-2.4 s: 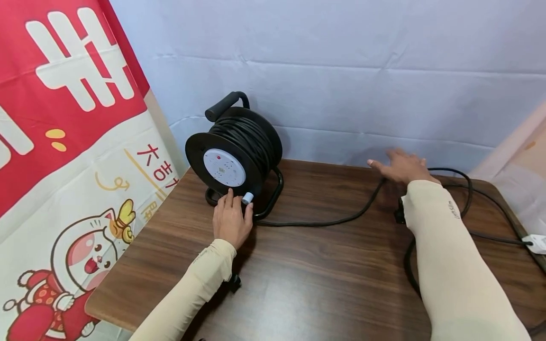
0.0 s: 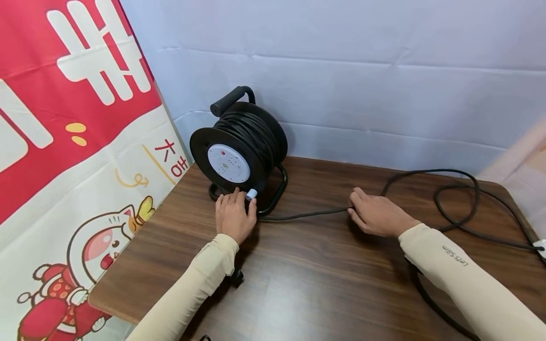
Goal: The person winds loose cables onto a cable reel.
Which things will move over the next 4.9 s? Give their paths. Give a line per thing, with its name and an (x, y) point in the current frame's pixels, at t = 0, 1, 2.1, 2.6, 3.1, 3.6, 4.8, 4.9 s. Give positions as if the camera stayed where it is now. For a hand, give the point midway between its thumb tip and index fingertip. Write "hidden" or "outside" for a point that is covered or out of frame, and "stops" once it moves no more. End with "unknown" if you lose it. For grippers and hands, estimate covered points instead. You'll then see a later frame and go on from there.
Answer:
black power cable: (363, 206) (366, 190) (370, 185) (371, 181) (376, 177) (380, 181) (397, 178) (380, 180)
left hand: (256, 197) (252, 199) (246, 199) (236, 196) (235, 196) (233, 194) (208, 180) (209, 180)
right hand: (358, 211) (365, 184) (375, 179) (375, 180) (389, 171) (397, 177) (417, 179) (403, 176)

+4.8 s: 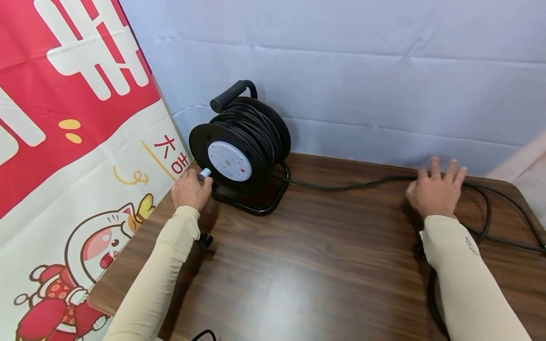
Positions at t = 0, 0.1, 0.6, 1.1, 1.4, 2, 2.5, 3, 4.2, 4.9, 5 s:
black power cable: (409, 178) (390, 180) (390, 180) (381, 180) (380, 178) (394, 177) (413, 175) (419, 175) (424, 181) (417, 186) (420, 188)
left hand: (209, 178) (210, 178) (210, 177) (211, 180) (211, 181) (215, 184) (210, 179) (204, 171) (201, 142) (213, 139) (213, 138)
right hand: (426, 177) (412, 173) (380, 180) (371, 182) (376, 178) (396, 173) (425, 170) (431, 174) (436, 180) (422, 182) (423, 183)

